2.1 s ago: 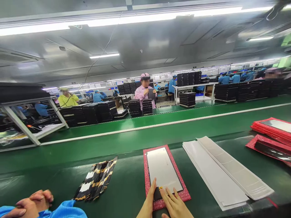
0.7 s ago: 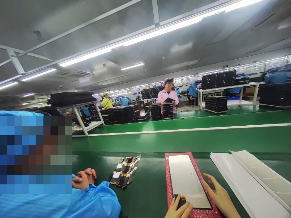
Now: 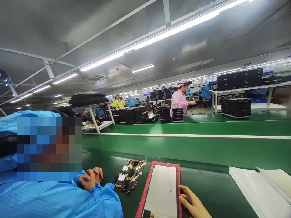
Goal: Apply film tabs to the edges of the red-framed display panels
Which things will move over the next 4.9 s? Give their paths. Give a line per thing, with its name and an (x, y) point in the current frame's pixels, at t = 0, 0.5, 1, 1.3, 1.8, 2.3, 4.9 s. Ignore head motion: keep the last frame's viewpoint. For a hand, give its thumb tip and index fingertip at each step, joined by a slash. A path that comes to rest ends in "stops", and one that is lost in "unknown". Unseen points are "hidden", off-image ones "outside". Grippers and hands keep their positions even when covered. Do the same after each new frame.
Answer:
red-framed display panel: (161, 193) (169, 180) (169, 180) (169, 180) (169, 180) hidden hidden
stack of white film tab sheets: (259, 194) (259, 194) (259, 194) outside outside (275, 167) outside
stack of grey film tab sheets: (280, 183) (280, 183) (280, 183) (280, 183) outside outside outside
left hand: (108, 169)/(114, 151) (194, 203)/(195, 192) outside/(249, 202) (232, 203)/(230, 194) (236, 174)/(231, 169) (237, 163)/(231, 157) (241, 167)/(244, 170)

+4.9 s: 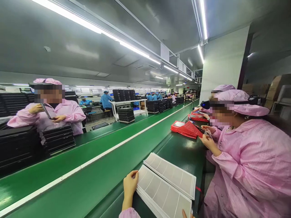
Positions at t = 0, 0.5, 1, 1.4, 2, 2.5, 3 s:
left hand: (137, 172)/(139, 173) (138, 174)/(139, 173) (135, 172)/(136, 170) (135, 174)/(139, 171) (147, 176)/(151, 173) (155, 180)/(152, 171) (156, 181)/(153, 170)

